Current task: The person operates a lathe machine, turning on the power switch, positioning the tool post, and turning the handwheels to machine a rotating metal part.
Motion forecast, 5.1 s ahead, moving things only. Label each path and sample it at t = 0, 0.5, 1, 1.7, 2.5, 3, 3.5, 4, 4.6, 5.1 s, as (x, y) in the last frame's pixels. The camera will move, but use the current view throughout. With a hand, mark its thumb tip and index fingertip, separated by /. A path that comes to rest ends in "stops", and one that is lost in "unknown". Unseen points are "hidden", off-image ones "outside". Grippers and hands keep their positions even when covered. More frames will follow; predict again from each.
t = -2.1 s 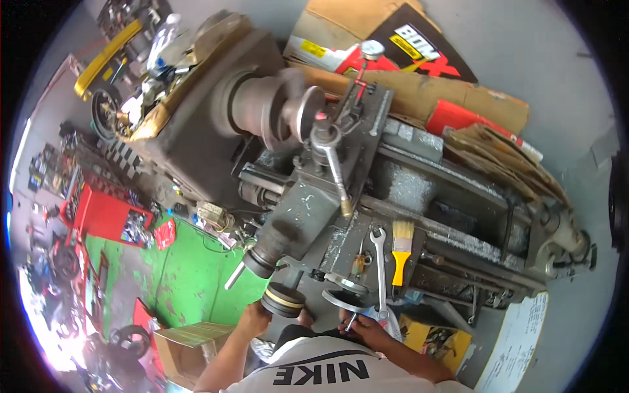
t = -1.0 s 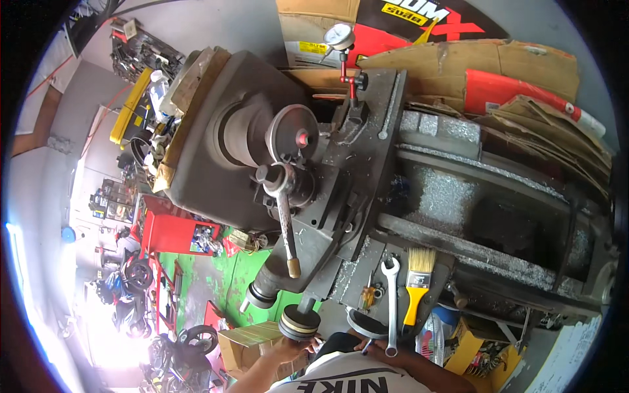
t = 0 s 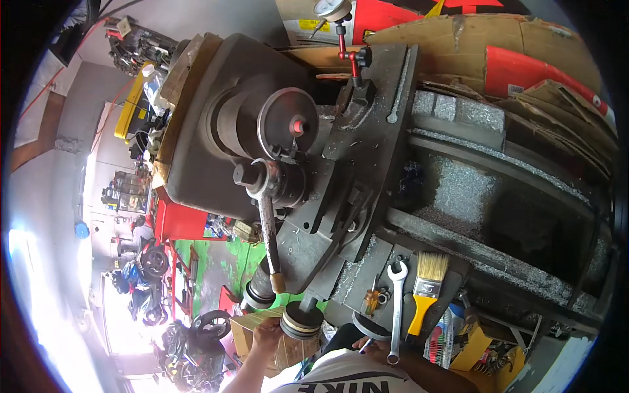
left hand: (285, 328)/(285, 321) (280, 334)/(280, 329) (280, 336)/(279, 334) (288, 342)/(289, 339) (298, 345)/(298, 340) (298, 346)/(298, 341) (239, 308)/(246, 302) (249, 306)/(261, 289) (257, 303)/(265, 284) (257, 304)/(264, 284)
right hand: (361, 351)/(357, 348) (360, 349)/(356, 346) (356, 346)/(353, 342) (357, 345)/(353, 342) (354, 342)/(351, 340) (353, 343)/(352, 340) (353, 341)/(351, 339) (352, 339)/(350, 337) stops

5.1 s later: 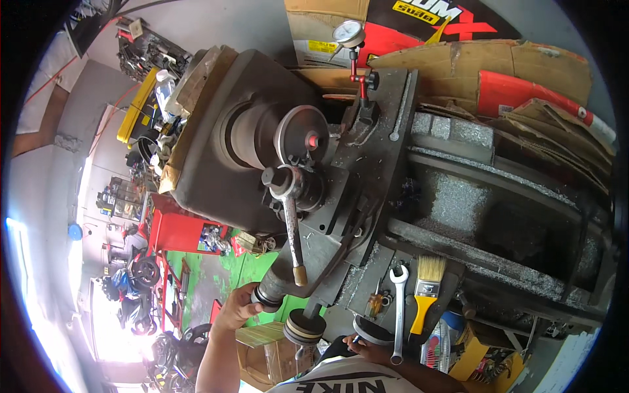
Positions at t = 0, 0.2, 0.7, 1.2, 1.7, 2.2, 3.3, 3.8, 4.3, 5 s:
left hand: (262, 310)/(268, 292) (262, 309)/(267, 292) (263, 309)/(268, 291) (261, 309)/(270, 290) (262, 311)/(274, 290) (277, 314)/(266, 289) (289, 306)/(258, 291) (289, 305)/(254, 282) stops
right hand: (350, 345)/(347, 343) (349, 344)/(346, 343) (348, 345)/(346, 343) (347, 342)/(345, 341) (349, 347)/(348, 337) (381, 350)/(382, 344) (407, 342)/(414, 339) (410, 343)/(417, 339) stops

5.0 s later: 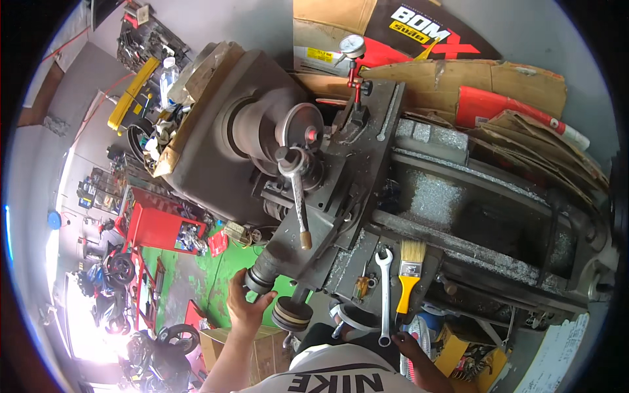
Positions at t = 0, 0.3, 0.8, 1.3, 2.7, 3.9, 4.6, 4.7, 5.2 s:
compound slide dial with metal crank: (258, 280) (261, 276) (270, 273) (277, 272) (271, 274) stops
left hand: (275, 294)/(244, 271) (274, 290)/(252, 268) (271, 284)/(271, 272) (268, 273)/(280, 278) (269, 286)/(271, 278) (272, 284)/(271, 270) (275, 285)/(269, 274) (273, 285)/(272, 277) (271, 290)/(258, 271)
right hand: (393, 338)/(397, 338) (389, 362)/(392, 362) (330, 350)/(331, 333) (282, 281)/(276, 273) (283, 273)/(277, 274) (280, 275)/(274, 274) (287, 275)/(282, 279) (289, 274)/(283, 279) (275, 273)/(272, 279)

